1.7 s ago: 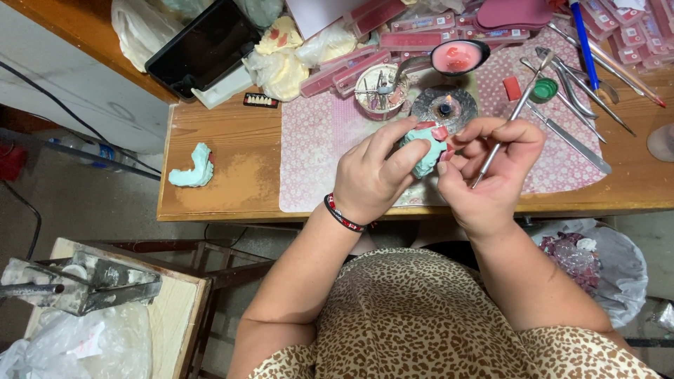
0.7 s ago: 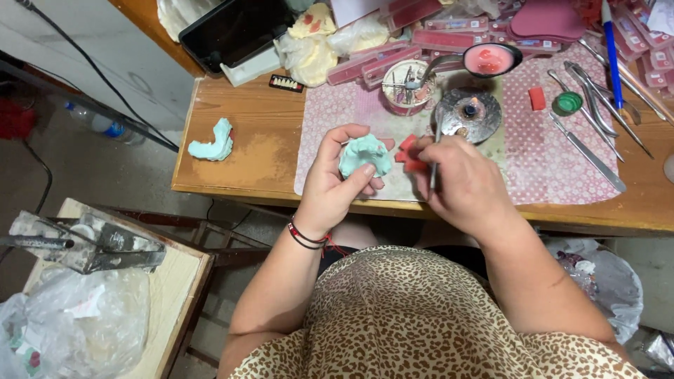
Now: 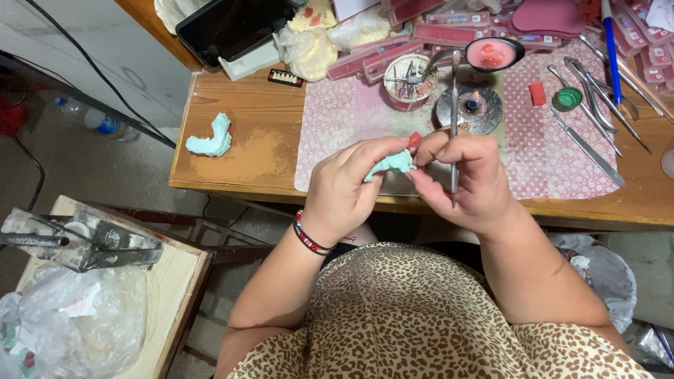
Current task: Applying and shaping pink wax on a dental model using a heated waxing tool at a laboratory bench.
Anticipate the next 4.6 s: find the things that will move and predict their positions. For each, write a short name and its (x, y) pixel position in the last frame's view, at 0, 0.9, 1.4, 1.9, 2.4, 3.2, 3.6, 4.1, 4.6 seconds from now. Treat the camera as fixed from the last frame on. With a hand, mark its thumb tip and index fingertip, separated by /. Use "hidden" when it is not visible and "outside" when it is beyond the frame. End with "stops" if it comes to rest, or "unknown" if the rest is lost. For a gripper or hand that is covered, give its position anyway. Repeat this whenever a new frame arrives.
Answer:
teal upper-jaw dental model: (391, 164) (393, 160) (394, 160) (366, 144) (338, 125) (329, 123) stops
pink denture baseplate with red wax blocks: (415, 144) (415, 144) (415, 145) (415, 152) (415, 152) (415, 152) (422, 140) (409, 133) (413, 127)
slim metal waxing tool: (454, 126) (443, 138) (446, 134) (561, 77) (562, 18) (549, 29) (551, 27) (551, 106) (533, 116)
left hand: (380, 166)/(407, 143) (384, 168)/(406, 137) (389, 168)/(408, 138) (370, 149)/(375, 121) (339, 124)/(333, 103) (415, 146)/(398, 144) (419, 139)/(420, 125) (406, 142)/(419, 106) (407, 140)/(424, 95)
right hand: (410, 173)/(438, 161) (415, 166)/(431, 166) (412, 167)/(433, 162) (491, 125)/(553, 108) (519, 36)/(554, 20) (500, 46)/(538, 36) (503, 39)/(540, 36) (540, 101)/(526, 96) (542, 105)/(520, 101)

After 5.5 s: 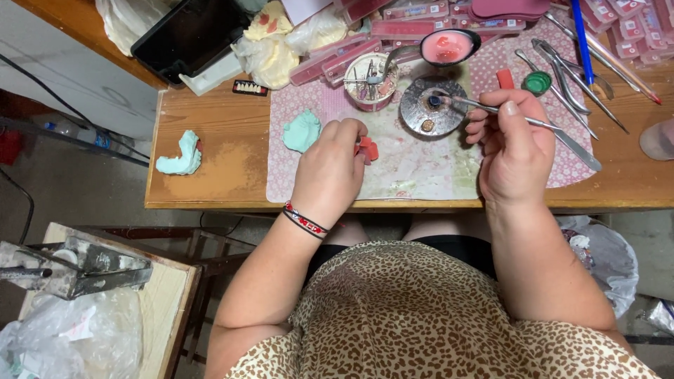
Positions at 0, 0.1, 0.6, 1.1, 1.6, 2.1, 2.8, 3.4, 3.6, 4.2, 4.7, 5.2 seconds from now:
pink denture baseplate with red wax blocks: (366, 148) (367, 148) (374, 133) (376, 119) (370, 139) (368, 129) (380, 124) stops
slim metal waxing tool: (498, 112) (499, 112) (499, 112) (499, 111) (498, 110) (496, 109) (498, 117) (470, 137) stops
left hand: (357, 157)/(360, 137) (358, 155)/(366, 133) (370, 140)/(375, 112) (380, 125)/(379, 109) (382, 140)/(366, 124) (370, 133)/(367, 122) stops
right hand: (505, 102)/(490, 100) (509, 101)/(492, 100) (511, 99)/(488, 102) (514, 102)/(488, 101) (511, 97)/(490, 99) (510, 97)/(490, 99) (509, 106)/(489, 108) (480, 132)/(464, 128) (477, 134)/(460, 131) stops

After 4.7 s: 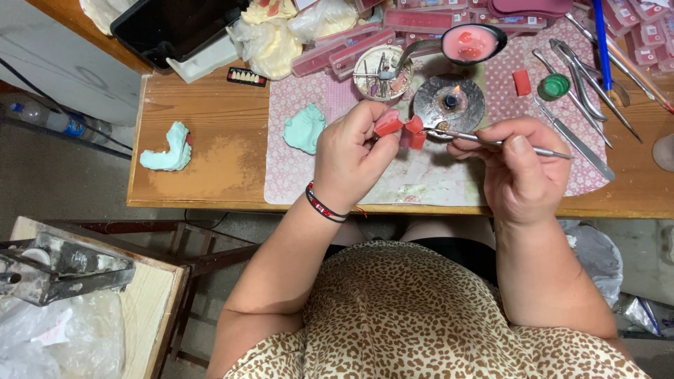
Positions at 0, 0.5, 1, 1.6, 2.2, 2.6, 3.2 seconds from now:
slim metal waxing tool: (497, 143) (496, 146) (497, 149) (492, 156) (492, 152) (530, 129) (554, 81)
right hand: (507, 138)/(488, 134) (504, 141)/(487, 136) (514, 145)/(491, 140) (501, 157)/(478, 148) (504, 153)/(485, 143) (532, 127)/(513, 117) (554, 81)/(541, 66)

